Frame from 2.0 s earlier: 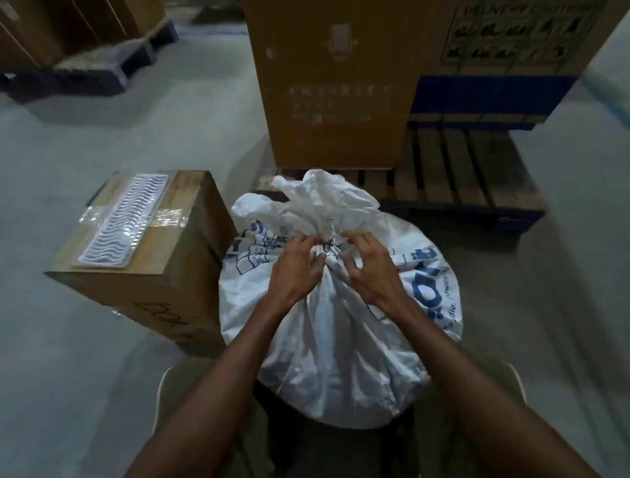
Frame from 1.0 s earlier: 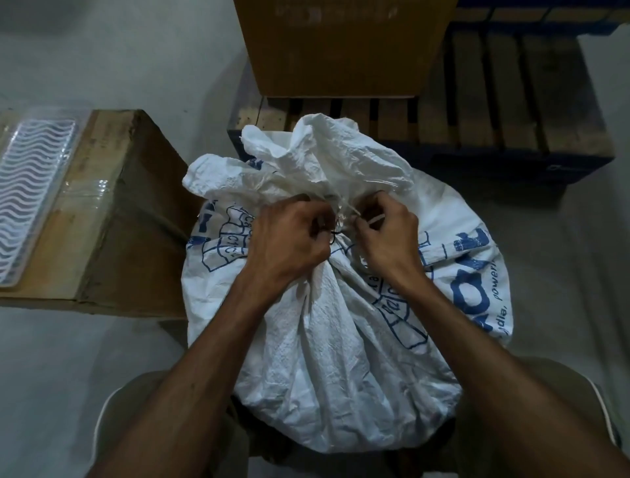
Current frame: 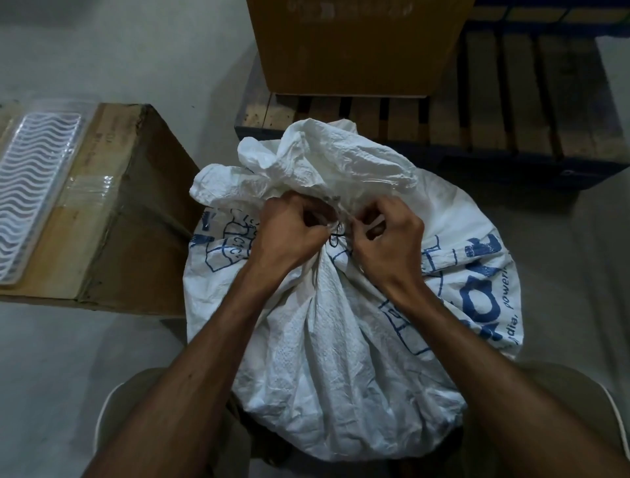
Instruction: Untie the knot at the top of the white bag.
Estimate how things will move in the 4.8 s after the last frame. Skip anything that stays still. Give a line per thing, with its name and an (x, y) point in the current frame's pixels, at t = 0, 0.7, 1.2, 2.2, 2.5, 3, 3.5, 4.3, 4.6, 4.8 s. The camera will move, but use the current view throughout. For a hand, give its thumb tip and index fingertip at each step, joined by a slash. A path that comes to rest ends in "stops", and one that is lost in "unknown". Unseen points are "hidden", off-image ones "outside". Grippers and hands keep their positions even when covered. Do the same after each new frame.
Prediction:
white woven sack with blue print: (346, 296) (347, 295) (349, 298) (354, 301) (351, 302) (351, 302) (351, 301) (351, 301) (356, 306) (352, 316)
thin black tie string: (337, 235) (332, 237) (331, 238) (331, 231) (313, 226) (319, 231) (330, 232) (324, 227) (333, 232) (333, 236)
left hand: (327, 223)/(339, 213) (324, 223)/(337, 217) (322, 225)/(337, 215) (337, 227)/(331, 225) (316, 236)/(323, 221) (301, 241)/(317, 227) (308, 226)/(318, 216) (301, 215)/(313, 209) (315, 245)/(331, 230) (317, 244)/(325, 233)
right hand: (357, 220)/(362, 219) (335, 226)/(339, 226) (339, 229)/(338, 234) (359, 221)/(353, 221) (336, 241)/(337, 228) (338, 236)/(339, 229) (340, 232)/(346, 232) (338, 231)/(341, 225) (344, 230)/(345, 224) (345, 236)/(346, 229)

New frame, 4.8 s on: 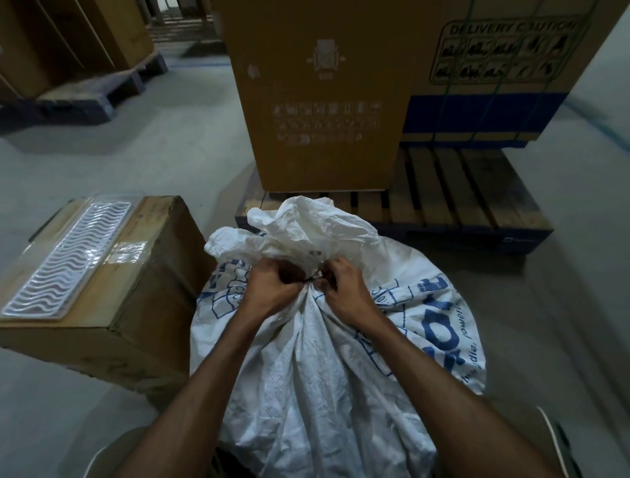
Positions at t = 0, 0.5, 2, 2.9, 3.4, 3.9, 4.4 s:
white woven sack with blue print: (330, 345) (335, 340) (340, 332) (341, 332) (338, 335) (336, 330) (336, 315)
thin black tie string: (310, 279) (313, 285) (318, 272) (318, 268) (316, 265) (335, 276) (376, 381)
left hand: (298, 284)/(304, 276) (307, 290)/(306, 283) (312, 271)/(310, 270) (309, 266)/(311, 266) (309, 268)/(307, 266) (297, 282)/(283, 256) (364, 380)/(366, 349)
right hand: (320, 279)/(321, 274) (326, 288)/(324, 282) (325, 273)/(324, 275) (326, 270)/(321, 269) (327, 268)/(322, 270) (340, 269)/(333, 271) (405, 355)/(395, 360)

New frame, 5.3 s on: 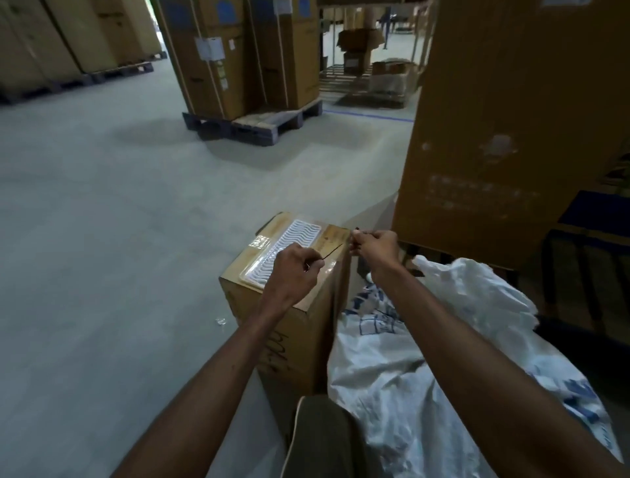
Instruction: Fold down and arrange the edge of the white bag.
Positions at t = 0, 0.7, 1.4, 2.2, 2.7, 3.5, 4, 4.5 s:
white woven sack with blue print: (438, 379) (438, 379) (439, 390) (424, 404) (433, 399) (434, 389) (429, 388) (424, 384)
thin black tie string: (333, 250) (298, 242) (283, 258) stops
left hand: (322, 262)/(322, 261) (287, 252)/(286, 251) (411, 288)/(409, 273) (467, 358)/(453, 343) (437, 444)/(451, 450) (437, 470)/(430, 469) (452, 432)/(445, 382) (454, 372)/(450, 339)
right hand: (355, 234)/(353, 238) (310, 231)/(314, 233) (430, 291)/(435, 273) (521, 384)/(526, 375) (543, 449)/(577, 412) (500, 461)/(499, 475) (480, 454)/(481, 445) (501, 421)/(512, 412)

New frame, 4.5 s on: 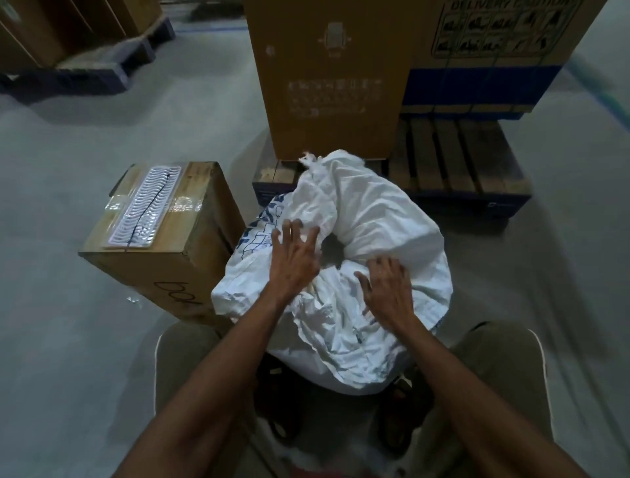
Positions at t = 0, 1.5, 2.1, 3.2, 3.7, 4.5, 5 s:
white woven sack with blue print: (335, 276) (338, 321) (338, 319) (336, 311) (331, 311) (341, 290) (339, 281)
left hand: (321, 253)/(314, 229) (225, 184)/(229, 171) (275, 223)/(260, 201) (277, 190)/(286, 182) (317, 201)/(299, 166) (340, 197)/(327, 182) (317, 170)/(321, 188)
right hand: (359, 274)/(370, 265) (480, 203)/(458, 175) (389, 210)/(403, 219) (373, 173)/(359, 148) (359, 193)/(348, 200) (357, 178)/(351, 193) (327, 176)/(338, 155)

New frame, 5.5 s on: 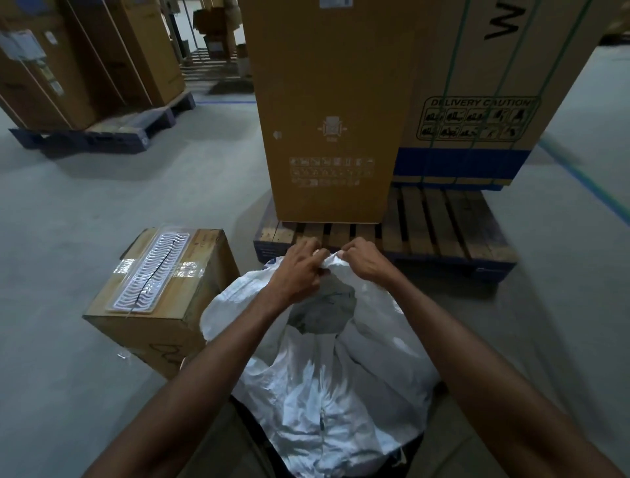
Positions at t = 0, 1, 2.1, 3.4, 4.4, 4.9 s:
white woven sack with blue print: (327, 360) (334, 353) (339, 365) (344, 354) (338, 350) (339, 347)
left hand: (327, 272)/(327, 259) (319, 257)/(321, 266) (370, 258)/(367, 267) (396, 257)/(381, 267) (404, 263)/(394, 267) (406, 260)/(395, 255)
right hand: (341, 252)/(342, 267) (346, 268)/(358, 271) (383, 249)/(377, 268) (413, 264)/(410, 295) (418, 271)/(416, 292) (424, 271)/(401, 273)

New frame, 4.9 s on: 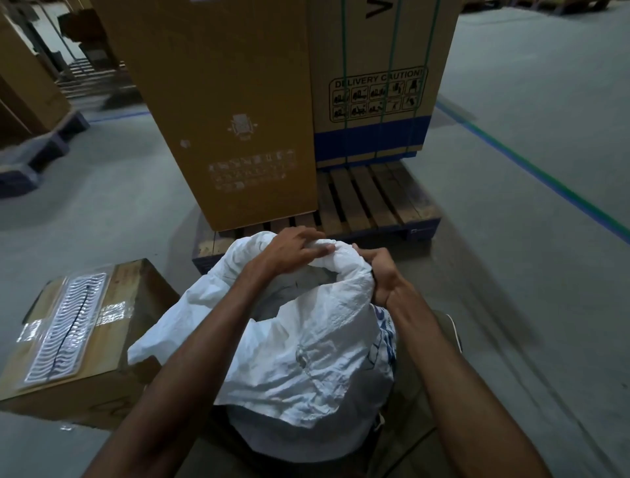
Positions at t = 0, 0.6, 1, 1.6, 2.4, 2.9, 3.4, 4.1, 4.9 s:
white woven sack with blue print: (290, 345) (295, 346) (296, 342) (286, 338) (285, 336) (285, 333) (280, 339) (280, 343) (280, 345)
left hand: (333, 244)/(324, 241) (351, 247)/(334, 254) (346, 251)/(332, 225) (302, 291)/(305, 264) (327, 314)/(308, 282) (314, 311)/(313, 316) (272, 331)/(268, 325) (277, 353)/(274, 339) (240, 354)/(240, 367)
right hand: (353, 250)/(333, 257) (364, 249)/(363, 268) (357, 247)/(351, 265) (338, 252)/(347, 269) (339, 287)/(328, 283) (341, 325)/(317, 296) (327, 336)/(318, 297) (309, 362)/(301, 342) (308, 369)/(298, 356)

